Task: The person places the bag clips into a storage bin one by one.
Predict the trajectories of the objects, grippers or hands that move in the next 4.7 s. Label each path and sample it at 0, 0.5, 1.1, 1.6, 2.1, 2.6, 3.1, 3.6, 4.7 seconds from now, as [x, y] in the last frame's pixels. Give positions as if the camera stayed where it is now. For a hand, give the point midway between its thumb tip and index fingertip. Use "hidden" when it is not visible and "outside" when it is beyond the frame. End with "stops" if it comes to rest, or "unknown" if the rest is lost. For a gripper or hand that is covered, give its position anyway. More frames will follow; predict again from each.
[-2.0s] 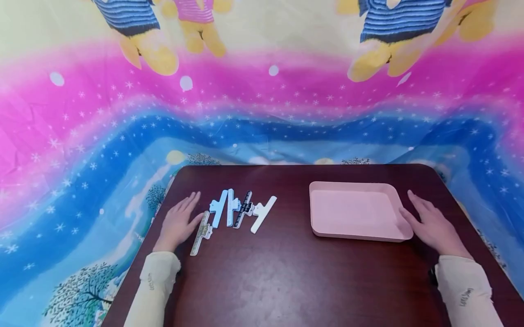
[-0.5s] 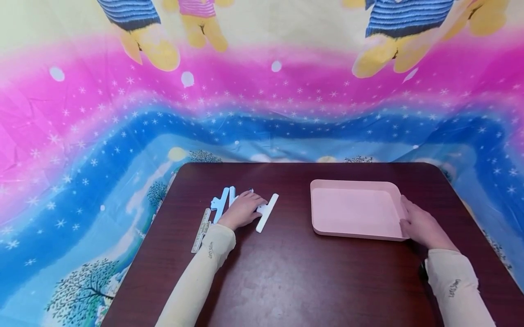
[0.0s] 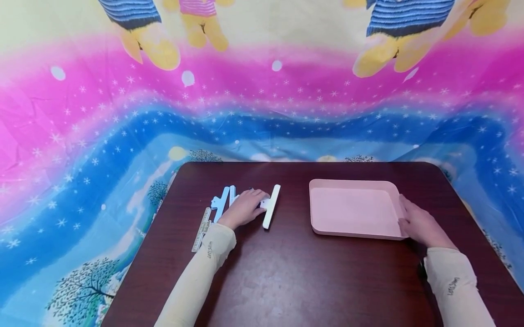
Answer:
red and white bag clip: [270, 206] [274, 201] [279, 199] [286, 199] [289, 199] [291, 202] [293, 200] [291, 199] [290, 189]
pink plastic tray: [358, 209] [352, 209] [347, 209] [342, 208] [339, 208] stops
left hand: [270, 203] [274, 200] [278, 199] [285, 198] [289, 199] [292, 200] [293, 202] [293, 199] [289, 187]
right hand: [406, 207] [399, 206] [393, 205] [387, 204] [383, 205] stops

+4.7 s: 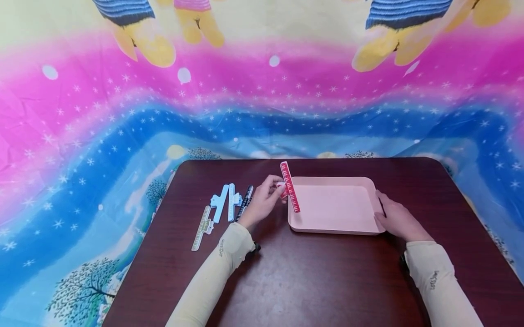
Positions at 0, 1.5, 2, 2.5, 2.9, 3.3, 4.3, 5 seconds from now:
red and white bag clip: [289, 187] [293, 194] [296, 194] [300, 193] [317, 190] [333, 187] [349, 195] [352, 205]
pink plastic tray: [336, 205] [335, 205] [332, 205] [327, 206] [321, 206] stops
left hand: [288, 185] [292, 191] [294, 193] [300, 192] [317, 190] [333, 187] [348, 196] [352, 205]
right hand: [380, 202] [380, 202] [376, 202] [371, 203] [365, 203] [364, 203] [365, 199] [366, 199]

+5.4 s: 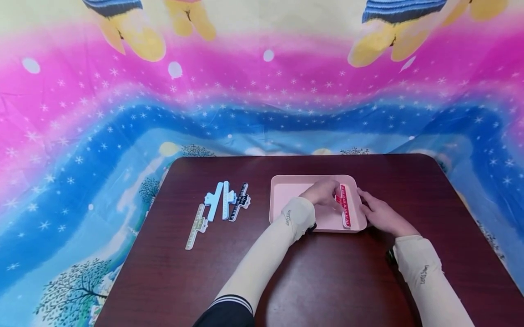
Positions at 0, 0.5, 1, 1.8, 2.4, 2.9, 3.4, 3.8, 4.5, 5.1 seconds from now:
black piano-pattern bag clip: [241, 202] [241, 202] [241, 202] [241, 202] [241, 202] [241, 202] [241, 202] [240, 201] [244, 199] [253, 199]
left hand: [344, 205] [344, 206] [347, 205] [348, 206] [349, 205] [324, 190] [264, 190] [250, 201] [254, 197] [257, 194]

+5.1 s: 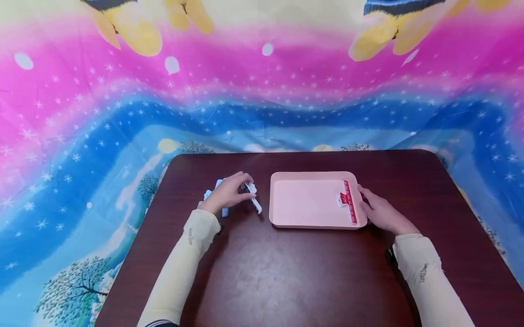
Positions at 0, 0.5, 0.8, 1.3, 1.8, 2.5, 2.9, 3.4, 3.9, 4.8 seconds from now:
black piano-pattern bag clip: [253, 197] [252, 192] [253, 190] [253, 188] [253, 186] [256, 186] [265, 182] [289, 181] [311, 182] [324, 185]
left hand: [257, 191] [253, 192] [255, 189] [256, 183] [258, 185] [258, 185] [268, 183] [292, 182] [313, 182] [327, 186]

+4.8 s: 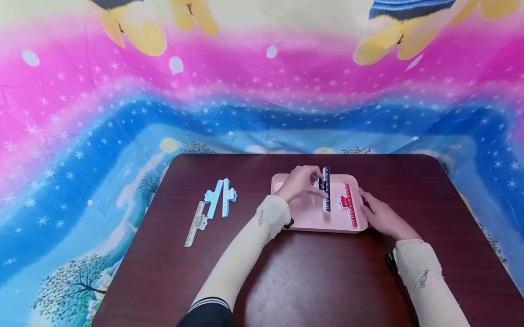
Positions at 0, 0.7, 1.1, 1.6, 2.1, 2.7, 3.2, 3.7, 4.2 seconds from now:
black piano-pattern bag clip: [326, 188] [329, 196] [327, 201] [324, 204] [324, 203] [327, 204] [332, 203] stops
left hand: [328, 188] [331, 194] [330, 201] [324, 206] [324, 204] [325, 204] [330, 204] [329, 195] [280, 180]

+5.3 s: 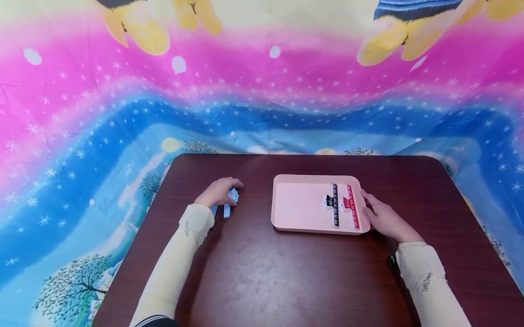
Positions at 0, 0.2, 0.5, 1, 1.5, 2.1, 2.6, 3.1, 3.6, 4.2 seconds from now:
light blue bag clip: [229, 198] [229, 198] [229, 198] [233, 191] [248, 187] [255, 181] [255, 179] [254, 178] [258, 180] [277, 186]
left hand: [242, 195] [243, 196] [243, 196] [245, 188] [253, 183] [253, 179] [252, 173] [253, 177] [257, 177] [276, 184]

